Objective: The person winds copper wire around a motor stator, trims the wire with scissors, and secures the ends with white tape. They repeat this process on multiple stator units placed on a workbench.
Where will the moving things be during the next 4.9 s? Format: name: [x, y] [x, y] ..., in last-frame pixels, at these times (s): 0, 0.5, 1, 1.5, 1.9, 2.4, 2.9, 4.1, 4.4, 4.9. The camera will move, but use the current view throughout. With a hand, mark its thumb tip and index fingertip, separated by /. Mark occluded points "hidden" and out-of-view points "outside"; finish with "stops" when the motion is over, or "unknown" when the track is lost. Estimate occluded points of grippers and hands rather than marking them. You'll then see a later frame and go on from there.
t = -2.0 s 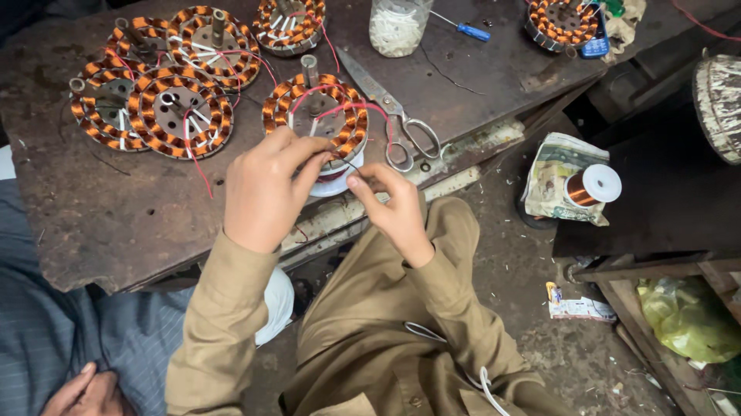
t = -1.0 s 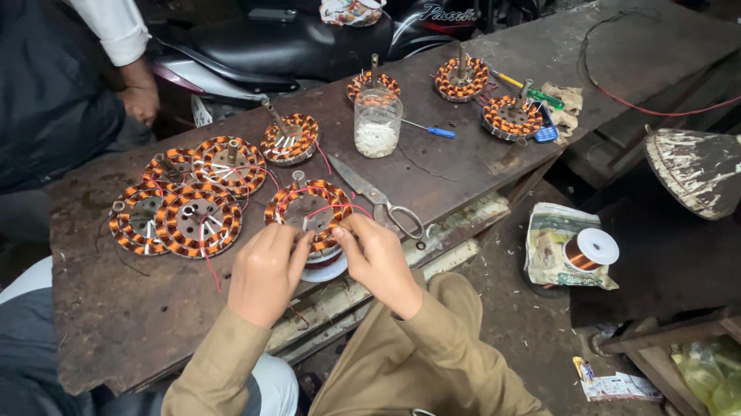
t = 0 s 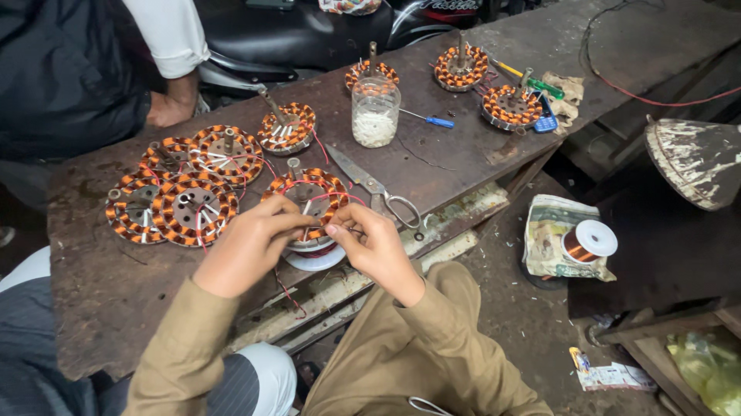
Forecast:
long red and black test lead wire: [600, 77] [600, 77] [600, 77] [600, 77] [600, 77] [600, 77] [600, 77] outside outside outside
left hand: [300, 235]/[311, 219] [278, 253]/[293, 242] unknown
right hand: [329, 228]/[332, 224] [385, 206]/[387, 200] [420, 133]/[423, 142] [511, 118]/[507, 137] [575, 104]/[568, 128] [562, 102]/[557, 122] [625, 73]/[626, 89] outside outside outside

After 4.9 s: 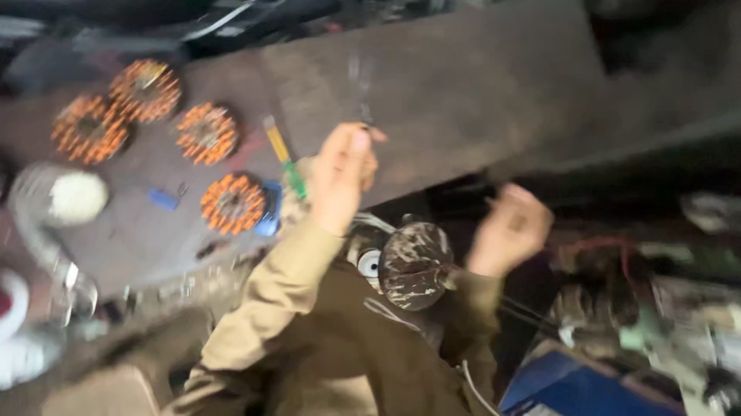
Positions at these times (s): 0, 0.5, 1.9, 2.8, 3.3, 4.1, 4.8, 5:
long red and black test lead wire: [373, 208] [214, 184] [167, 193] stops
left hand: [360, 137]/[376, 144] [225, 192]/[232, 184] [135, 112]/[142, 114] [130, 114]/[136, 115] [131, 115]/[137, 114] [132, 110]/[138, 112] stops
right hand: [526, 203]/[524, 204] [200, 127]/[198, 141] [176, 116]/[174, 127] [171, 129]/[170, 139] [167, 129]/[167, 140] [170, 128]/[172, 140] [166, 125]/[169, 138] [168, 122]/[171, 134]

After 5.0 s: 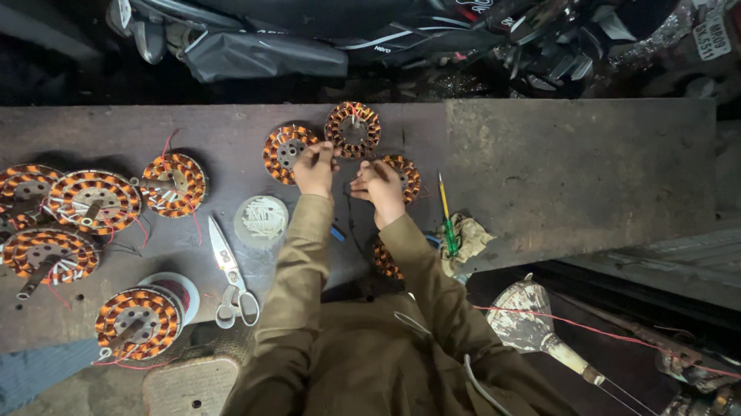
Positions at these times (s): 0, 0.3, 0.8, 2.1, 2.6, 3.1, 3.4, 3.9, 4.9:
long red and black test lead wire: [352, 229] [351, 224] [349, 221] [541, 362] [561, 335] [667, 267] [525, 198] [555, 206] hidden
left hand: [328, 140]/[331, 141] [329, 140]/[333, 140] [327, 134]/[330, 133] [544, 247]/[544, 245] [541, 271]/[540, 268] [719, 339]/[722, 294] [472, 288]/[467, 268] [386, 284]/[384, 284] outside
right hand: [365, 162]/[361, 172] [366, 165]/[363, 169] [361, 159]/[357, 166] outside outside [689, 277]/[674, 266] outside [507, 199]/[501, 202] outside

